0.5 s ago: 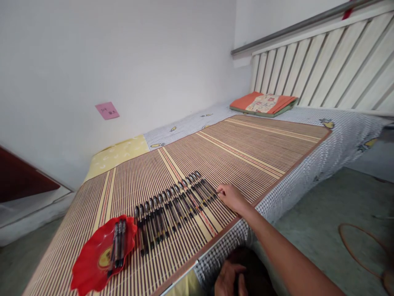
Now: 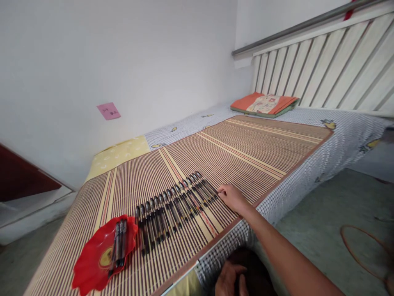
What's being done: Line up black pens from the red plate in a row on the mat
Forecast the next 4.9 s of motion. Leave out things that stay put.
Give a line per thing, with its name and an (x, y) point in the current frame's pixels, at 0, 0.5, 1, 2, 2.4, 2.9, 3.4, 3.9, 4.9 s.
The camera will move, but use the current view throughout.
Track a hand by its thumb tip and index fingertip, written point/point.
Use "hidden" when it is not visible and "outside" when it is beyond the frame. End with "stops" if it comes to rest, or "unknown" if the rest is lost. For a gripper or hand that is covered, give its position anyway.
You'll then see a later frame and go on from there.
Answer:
black pen: (115, 245) (115, 245) (115, 250) (184, 199) (170, 206) (165, 209) (166, 208) (167, 208) (154, 208)
black and clear pen cap: hidden hidden hidden (186, 184) (222, 163) (201, 169) (202, 171) (202, 171) hidden
right hand: (219, 193)/(217, 193) (194, 187)/(192, 185) (201, 174)/(200, 172) (181, 188)/(180, 190) (218, 162)/(216, 163) (200, 170)/(203, 171) (201, 172)/(203, 173) (200, 173)/(203, 174) (194, 172)/(190, 174)

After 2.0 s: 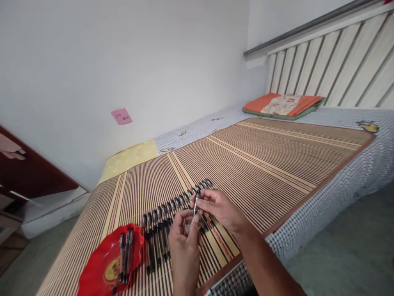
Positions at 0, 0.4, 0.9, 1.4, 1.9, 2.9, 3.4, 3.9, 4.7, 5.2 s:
black pen: (195, 214) (179, 220) (173, 223) (175, 222) (176, 222) (161, 222) stops
black and clear pen cap: (198, 196) (237, 172) (212, 175) (213, 178) (213, 178) hidden hidden hidden (208, 182) (209, 182)
left hand: (199, 214)/(197, 215) (183, 216)/(182, 216) (176, 214)/(175, 215) (178, 213)/(176, 214) (178, 212)/(178, 213) (165, 215)/(163, 214) (162, 216)/(161, 215) stops
right hand: (192, 202)/(190, 202) (234, 170)/(231, 171) (212, 177)/(215, 178) (213, 179)/(215, 180) (212, 180)/(215, 181) (205, 179)/(201, 181) (207, 181)/(201, 182) (206, 183)/(201, 184) (206, 184)/(201, 183) (209, 179)/(204, 179)

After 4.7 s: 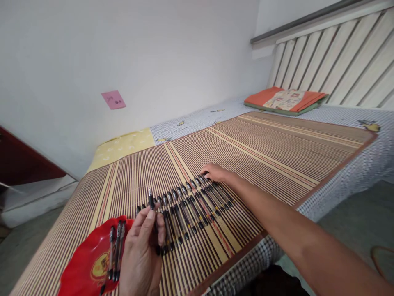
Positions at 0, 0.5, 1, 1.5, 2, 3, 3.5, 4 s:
black pen: (154, 218) (155, 218) (156, 218) (156, 218) (155, 218) (153, 220) (142, 221) (145, 219)
left hand: (159, 210)/(156, 209) (161, 211)/(156, 210) (160, 209)/(158, 209) (161, 210)/(157, 210) (160, 210)/(156, 211) (157, 211)/(154, 211) (148, 212)/(148, 209) (150, 211)/(151, 208)
right hand: (205, 177)/(200, 176) (208, 172)/(203, 172) (209, 176)/(204, 173) (201, 176)/(197, 175) (202, 179)/(197, 177) (197, 182)/(192, 180) (202, 165)/(195, 162) (209, 173)/(204, 171)

